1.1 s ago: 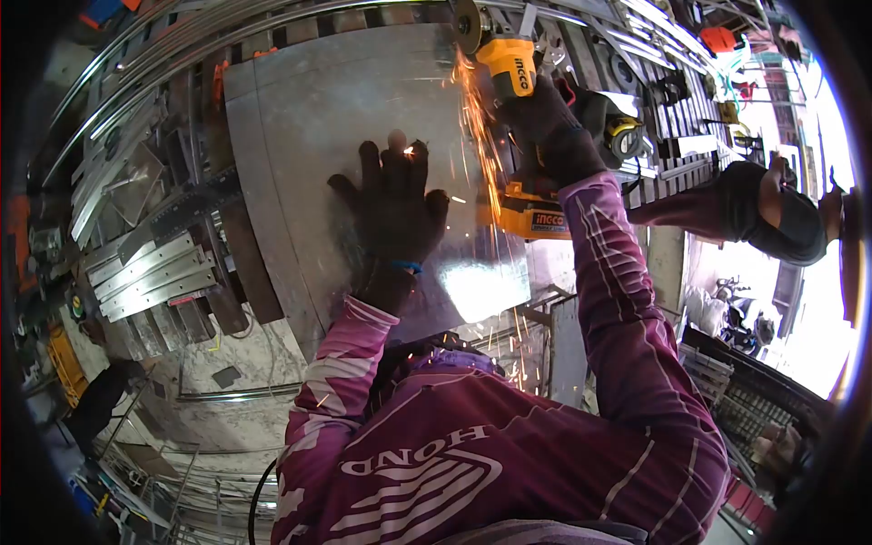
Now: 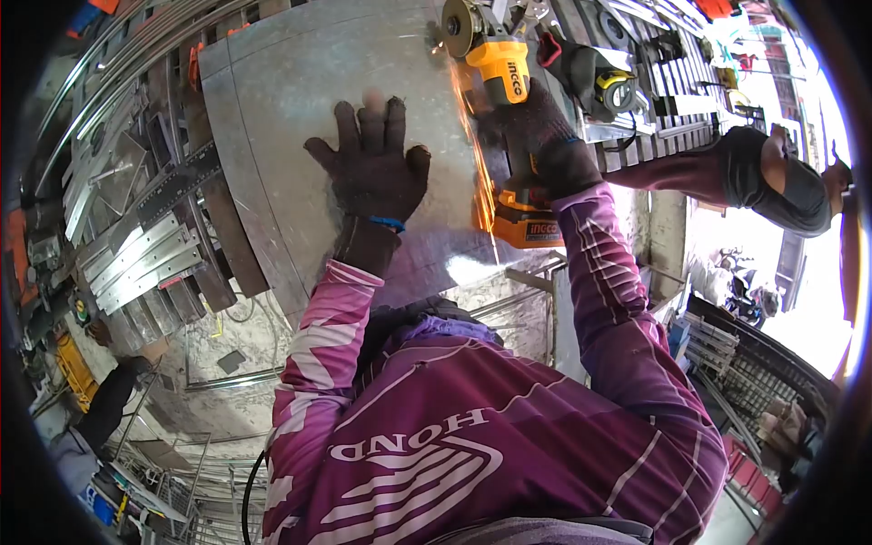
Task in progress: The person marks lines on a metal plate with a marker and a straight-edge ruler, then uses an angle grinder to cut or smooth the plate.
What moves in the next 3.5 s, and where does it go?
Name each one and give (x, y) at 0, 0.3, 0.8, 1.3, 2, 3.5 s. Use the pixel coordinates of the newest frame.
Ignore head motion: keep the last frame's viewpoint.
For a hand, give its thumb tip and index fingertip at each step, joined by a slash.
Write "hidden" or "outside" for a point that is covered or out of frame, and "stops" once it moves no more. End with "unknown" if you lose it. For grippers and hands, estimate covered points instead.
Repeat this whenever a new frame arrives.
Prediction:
yellow cordless angle grinder: (510, 116) (512, 129) (516, 155) (520, 179) (529, 219) (537, 307)
right hand: (481, 112)/(491, 88) (488, 129)/(500, 105) (493, 155)/(505, 130) (508, 163)/(514, 146) (505, 226)/(518, 190) (523, 315)/(542, 283)

